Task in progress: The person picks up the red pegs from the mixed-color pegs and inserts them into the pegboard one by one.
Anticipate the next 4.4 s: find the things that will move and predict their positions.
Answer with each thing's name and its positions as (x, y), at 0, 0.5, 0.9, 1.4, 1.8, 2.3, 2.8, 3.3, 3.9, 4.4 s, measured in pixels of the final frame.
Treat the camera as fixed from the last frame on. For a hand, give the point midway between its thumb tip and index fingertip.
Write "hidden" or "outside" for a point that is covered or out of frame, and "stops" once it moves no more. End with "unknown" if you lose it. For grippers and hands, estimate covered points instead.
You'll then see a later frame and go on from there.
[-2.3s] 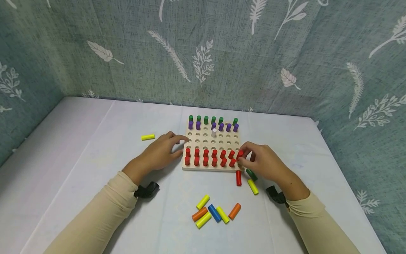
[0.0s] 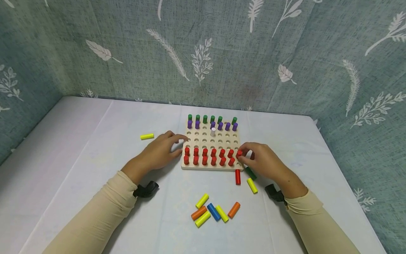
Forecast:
right hand: (232, 157) (231, 155) (231, 153) (235, 153) (235, 163) (234, 172) (232, 177) (230, 180) (230, 178) (235, 174)

